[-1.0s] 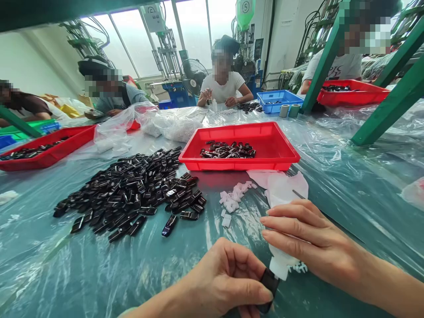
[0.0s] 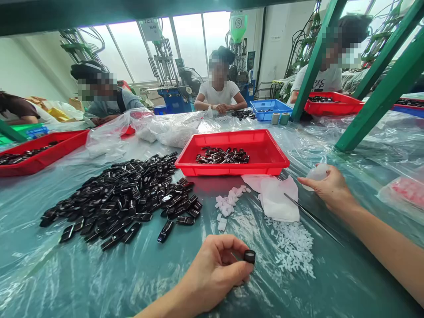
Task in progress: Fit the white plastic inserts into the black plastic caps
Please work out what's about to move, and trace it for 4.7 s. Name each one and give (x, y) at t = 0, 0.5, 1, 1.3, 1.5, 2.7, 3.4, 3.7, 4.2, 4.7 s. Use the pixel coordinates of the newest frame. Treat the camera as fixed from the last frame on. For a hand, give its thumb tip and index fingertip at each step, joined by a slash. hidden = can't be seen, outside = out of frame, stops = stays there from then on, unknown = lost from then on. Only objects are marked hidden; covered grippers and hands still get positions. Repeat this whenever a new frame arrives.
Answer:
black plastic cap: (249, 259) (247, 262) (249, 261) (250, 263) (252, 267) (251, 264) (250, 256) (248, 259) (248, 260) (251, 266)
white plastic insert: hidden hidden (250, 212) (250, 257) (256, 251) (251, 259) (250, 246) (246, 241) (246, 244) (249, 249)
left hand: (259, 264)/(251, 262) (258, 268)/(253, 263) (254, 272)/(253, 265) (255, 273)/(257, 269) (256, 275)/(259, 269) (258, 268)/(259, 269) (259, 261)/(254, 261) (254, 247)/(246, 259) (253, 245)/(247, 261) (257, 254)/(253, 267)

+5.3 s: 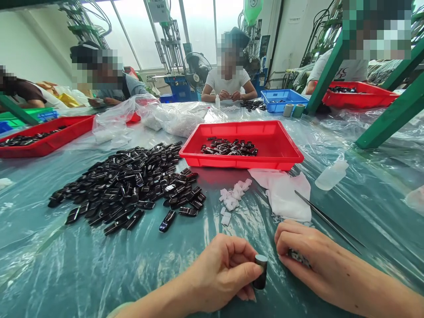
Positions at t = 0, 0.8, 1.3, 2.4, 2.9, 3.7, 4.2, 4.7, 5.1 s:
black plastic cap: (260, 272) (266, 274) (265, 273) (262, 279) (257, 264) hidden hidden hidden hidden
white plastic insert: (262, 258) (269, 269) (268, 267) (264, 265) (256, 244) hidden hidden hidden hidden
black plastic cap: hidden hidden hidden hidden hidden hidden (186, 216) (256, 260) (260, 259)
left hand: (269, 266)/(261, 267) (268, 286)/(270, 287) (268, 285)/(269, 289) (266, 282)/(265, 284) (264, 253)/(255, 263) (231, 142)/(229, 143) (179, 221)/(191, 217) (246, 266)/(259, 262) (266, 242)/(254, 235)
right hand: (283, 251)/(290, 267) (274, 262)/(278, 272) (271, 264)/(273, 277) (273, 267)/(261, 273) (281, 249)/(262, 231) (271, 249)/(258, 249) (270, 250)/(259, 253) (273, 257)/(259, 252) (271, 273)/(271, 285)

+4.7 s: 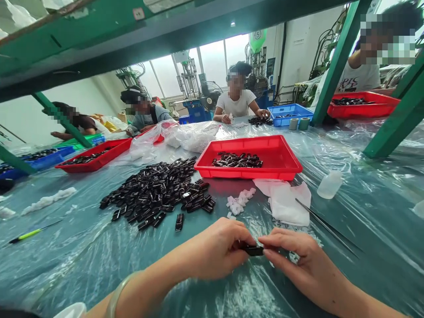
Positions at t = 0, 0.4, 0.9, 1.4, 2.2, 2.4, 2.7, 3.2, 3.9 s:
translucent glue bottle: (330, 185) (330, 185) (330, 185) (330, 185) (332, 181) (327, 181) (295, 203) (283, 223) (283, 230)
black plastic cap: (253, 251) (256, 250) (257, 260) (258, 260) (250, 243) (253, 242) (260, 250) (266, 259) (267, 261)
left hand: (244, 253)/(256, 253) (259, 234)/(251, 231) (263, 240)/(256, 242) (265, 241)/(258, 249) (255, 222)/(249, 237) (263, 236)/(254, 240) (274, 258)/(264, 253) (279, 272)/(268, 261) (281, 275)/(270, 265)
right hand: (267, 249)/(256, 246) (266, 263)/(266, 274) (263, 274)/(266, 282) (263, 271)/(262, 281) (329, 174)/(340, 166) (318, 179)/(320, 178) (302, 197)/(289, 186) (295, 218)/(271, 215) (293, 226)/(270, 223)

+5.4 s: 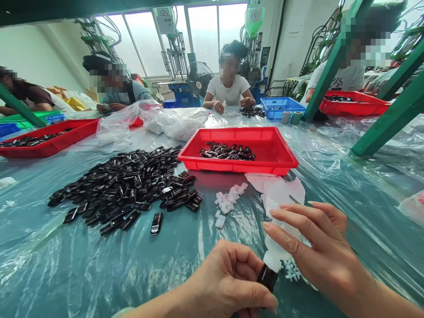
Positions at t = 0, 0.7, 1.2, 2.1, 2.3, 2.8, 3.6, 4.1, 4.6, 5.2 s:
translucent glue bottle: (281, 242) (283, 243) (280, 241) (297, 192) (313, 180) (321, 183) (317, 185) stops
black plastic cap: (266, 282) (264, 280) (267, 284) (262, 269) (260, 268) (257, 262) (261, 271) (255, 264) (253, 263) (257, 265)
white plastic insert: hidden hidden hidden hidden hidden hidden hidden hidden (242, 192) (259, 246)
left hand: (282, 304)/(268, 285) (283, 303)/(269, 287) (284, 309)/(269, 292) (276, 280)/(266, 273) (276, 277)/(264, 270) (256, 247)/(259, 263) (274, 280)/(270, 271) (269, 278)/(259, 271) (264, 281)/(260, 265) (269, 281)/(262, 273)
right hand: (291, 235)/(269, 232) (292, 234)/(269, 233) (293, 236)/(268, 230) (290, 199)/(280, 191) (310, 178)/(298, 179) (313, 178)/(313, 175) (285, 211)/(279, 202) (260, 210)/(251, 209) (238, 196)/(238, 187) (263, 251)/(255, 256)

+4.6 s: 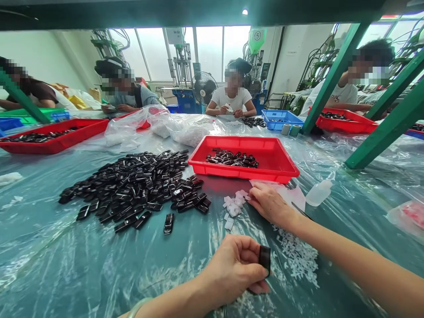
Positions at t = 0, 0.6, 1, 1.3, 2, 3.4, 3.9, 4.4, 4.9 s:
black plastic cap: (264, 260) (267, 261) (268, 266) (268, 266) (268, 268) (275, 272) stops
white plastic insert: (249, 196) (270, 243) (271, 255) (270, 255) (269, 259) (277, 268) stops
left hand: (276, 274)/(269, 261) (279, 275)/(272, 269) (275, 276)/(272, 272) (274, 276)/(272, 273) (274, 280)/(274, 275) (281, 283)/(284, 280) (277, 284)/(287, 290) stops
right hand: (245, 200)/(245, 191) (274, 248)/(266, 252) (276, 259)/(269, 262) (279, 262)/(266, 263) (283, 266)/(271, 271) (283, 258)/(288, 272) (280, 267)/(285, 274) (282, 271)/(283, 272) (280, 271)/(281, 271)

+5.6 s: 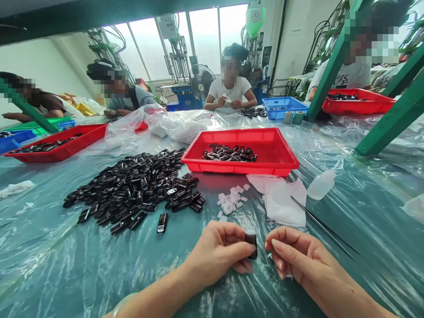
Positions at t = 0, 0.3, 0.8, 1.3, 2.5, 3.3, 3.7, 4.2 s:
black plastic cap: (251, 246) (230, 187) hidden hidden hidden hidden hidden hidden
white plastic insert: (250, 233) (230, 177) hidden hidden hidden hidden hidden hidden
bunch of black plastic caps: hidden hidden (180, 202) (180, 218) (185, 235) stops
black plastic cap: hidden hidden hidden hidden (227, 261) (257, 256) (255, 256) (253, 258)
left hand: (261, 247)/(255, 249) (239, 185)/(232, 191) (211, 156)/(210, 155) (185, 214)/(187, 202) (236, 250)/(237, 272) (263, 242)/(267, 270) (260, 242)/(263, 268) (257, 243)/(260, 266)
right hand: (270, 240)/(266, 247) (266, 247)/(264, 252) (263, 264)/(262, 268) (260, 272)/(261, 282) (262, 274)/(258, 271) (260, 276)/(277, 291) (262, 275)/(268, 288) (268, 260)/(269, 271)

